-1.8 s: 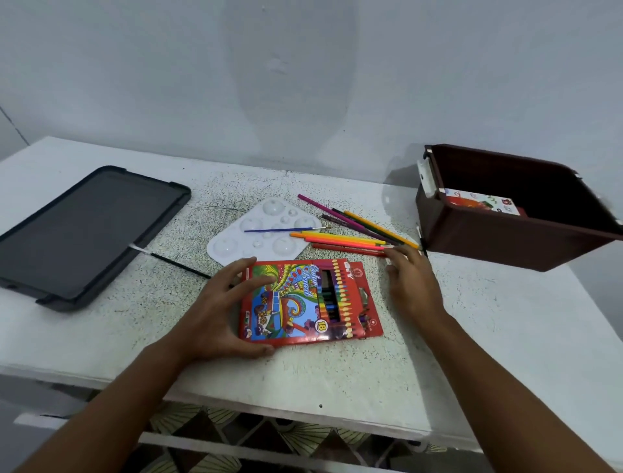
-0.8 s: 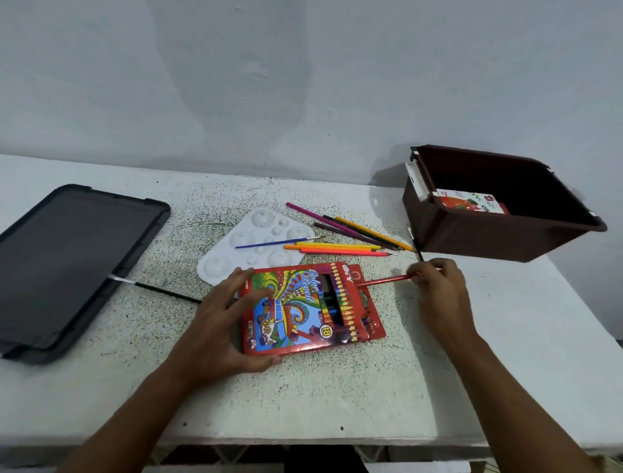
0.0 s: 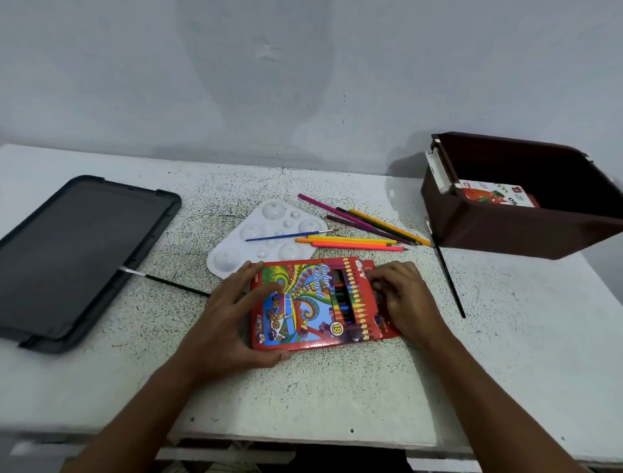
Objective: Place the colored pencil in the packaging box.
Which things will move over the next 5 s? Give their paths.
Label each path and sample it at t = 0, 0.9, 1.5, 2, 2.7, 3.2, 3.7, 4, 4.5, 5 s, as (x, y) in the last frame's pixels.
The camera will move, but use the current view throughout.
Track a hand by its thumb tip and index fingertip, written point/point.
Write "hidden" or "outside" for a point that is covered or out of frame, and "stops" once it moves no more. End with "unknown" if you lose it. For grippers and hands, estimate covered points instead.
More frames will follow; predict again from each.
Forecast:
neon pink pencil: (358, 247) (364, 254) (396, 275) hidden hidden hidden hidden hidden hidden hidden
orange pencil: (341, 242) (341, 242) (341, 242) (341, 242) (342, 245) (400, 264) (382, 273) hidden hidden hidden
right hand: (381, 283)/(364, 278) (415, 261)/(408, 257) (435, 279)/(425, 271) (373, 279)/(363, 277) (381, 252)/(375, 241) (445, 269)/(436, 264) (407, 274)/(397, 270) (381, 270)/(364, 271) (380, 269)/(361, 269) (391, 250)/(383, 241)

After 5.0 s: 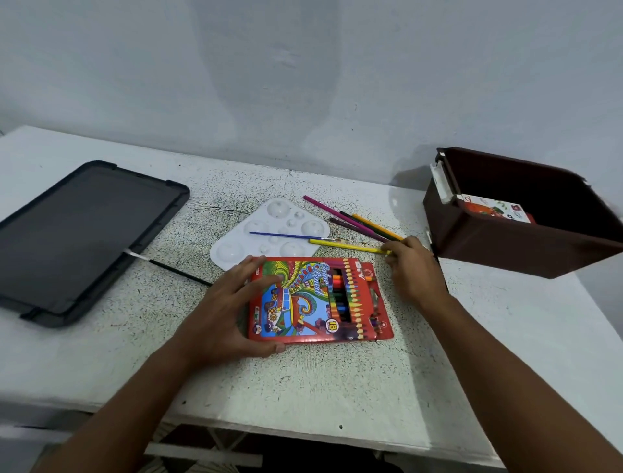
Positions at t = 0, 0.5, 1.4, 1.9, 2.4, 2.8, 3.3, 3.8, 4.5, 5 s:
yellow pencil: (351, 247) (408, 273) (369, 272) hidden hidden hidden hidden hidden hidden hidden
dark brown pencil: (366, 233) (366, 233) (366, 233) (366, 233) (369, 236) (375, 242) (408, 228) (412, 271) (408, 271) (383, 270)
right hand: (391, 255)/(384, 246) (456, 281)/(444, 276) (383, 268)/(370, 259) (389, 257)/(379, 247) (405, 256)/(404, 247) (410, 259)/(408, 253) (458, 253)/(454, 241) (465, 279)/(452, 274) (454, 274)/(442, 269) (414, 272)/(405, 266)

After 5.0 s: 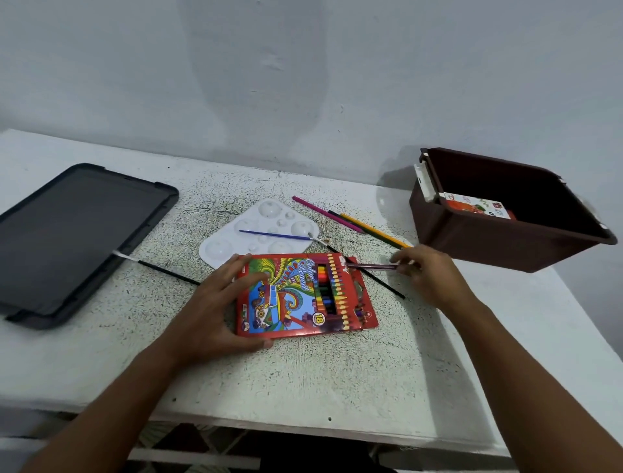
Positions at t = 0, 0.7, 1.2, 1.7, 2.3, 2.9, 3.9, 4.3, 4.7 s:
dark green pencil: (368, 231) (368, 231) (366, 230) (379, 241) (383, 263) (382, 260) hidden hidden hidden
right hand: (400, 269)/(391, 263) (370, 266)/(351, 256) (401, 249)/(393, 239) (424, 257)/(415, 248) (428, 270)/(414, 262) (430, 269)/(411, 259) (356, 261)/(347, 256) (349, 260)/(339, 255) (354, 230)/(356, 223)

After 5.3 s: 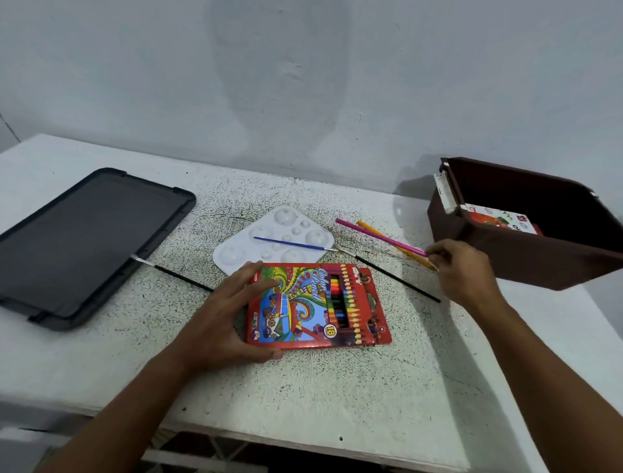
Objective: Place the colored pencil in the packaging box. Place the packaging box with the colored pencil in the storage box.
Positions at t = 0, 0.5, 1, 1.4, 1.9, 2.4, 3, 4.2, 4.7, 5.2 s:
magenta pencil: (382, 238) (401, 287) (367, 278) hidden hidden hidden hidden hidden hidden hidden
amber yellow pencil: (397, 245) (397, 245) (397, 245) (397, 245) (393, 244) (392, 246) (409, 291) hidden hidden hidden
left hand: (279, 354)/(279, 279) (278, 354)/(278, 279) (279, 355)/(278, 279) (278, 354)/(278, 280) (279, 355)/(279, 279) (279, 355)/(279, 279) (278, 354)/(277, 278) (279, 355)/(279, 281) (321, 285)/(324, 252) (320, 273)/(324, 249)
right hand: (434, 254)/(425, 253) (445, 291)/(436, 289) (382, 277)/(371, 274) (374, 285)/(368, 279) (423, 256)/(416, 244) (424, 262)/(420, 258) (452, 287)/(444, 286) (372, 293)/(364, 289) (379, 295)/(364, 286) (385, 276)/(383, 269)

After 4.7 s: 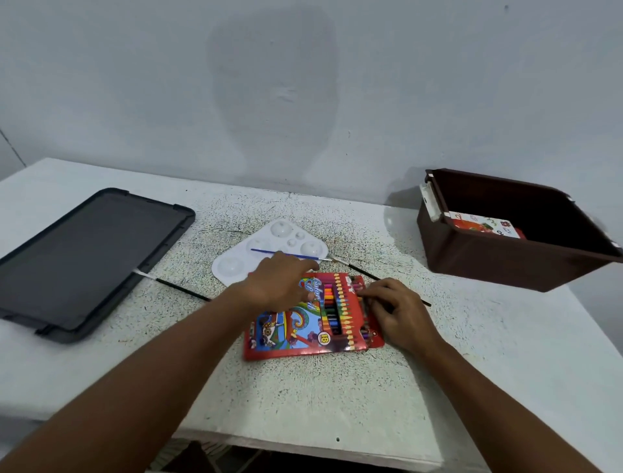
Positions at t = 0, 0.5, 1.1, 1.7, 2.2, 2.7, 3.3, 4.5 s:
red colored pencil packaging box: (311, 315) (313, 306) (342, 255) (345, 259) (345, 259) (344, 262) (329, 259) (416, 239)
left hand: (316, 293)/(318, 261) (315, 280)/(318, 258) (327, 254)/(321, 231) (331, 249)/(327, 236) (320, 270)/(322, 256) (326, 266)/(325, 252) (324, 268)/(324, 254) (464, 205)/(463, 192)
right hand: (372, 301)/(358, 292) (376, 281)/(374, 275) (368, 250)/(366, 233) (364, 242)/(366, 223) (356, 248)/(360, 230) (371, 201)/(366, 200) (367, 204)/(368, 193) (518, 230)/(523, 233)

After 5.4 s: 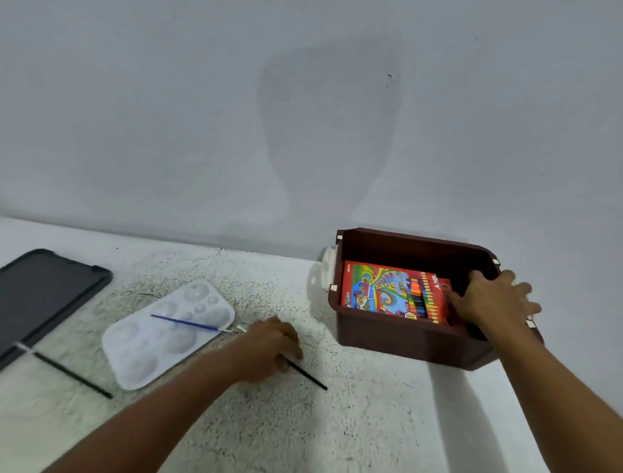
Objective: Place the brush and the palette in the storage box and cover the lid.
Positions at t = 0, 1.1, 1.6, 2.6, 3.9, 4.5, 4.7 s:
black paintbrush: (287, 362) (178, 322) (201, 303) (347, 256) hidden hidden hidden
blue paintbrush: (198, 325) (226, 319) (226, 317) (353, 263) hidden hidden hidden
black paintbrush: (64, 370) (64, 370) (64, 370) (64, 370) (83, 367) (295, 234) (311, 248)
brown storage box: (428, 302) (355, 298) (347, 298) (331, 298) (322, 301) (316, 303) (314, 301)
left hand: (290, 359)/(306, 352) (179, 324)/(190, 328) (185, 315)/(196, 299) (325, 251)/(341, 242) (73, 365)/(88, 370) (299, 231)/(308, 226) (322, 243)/(332, 240)
right hand: (446, 291)/(475, 286) (373, 291)/(403, 287) (370, 293)/(395, 289) (402, 280)/(419, 270) (358, 292)/(385, 279) (366, 288)/(385, 276) (366, 286)/(384, 274)

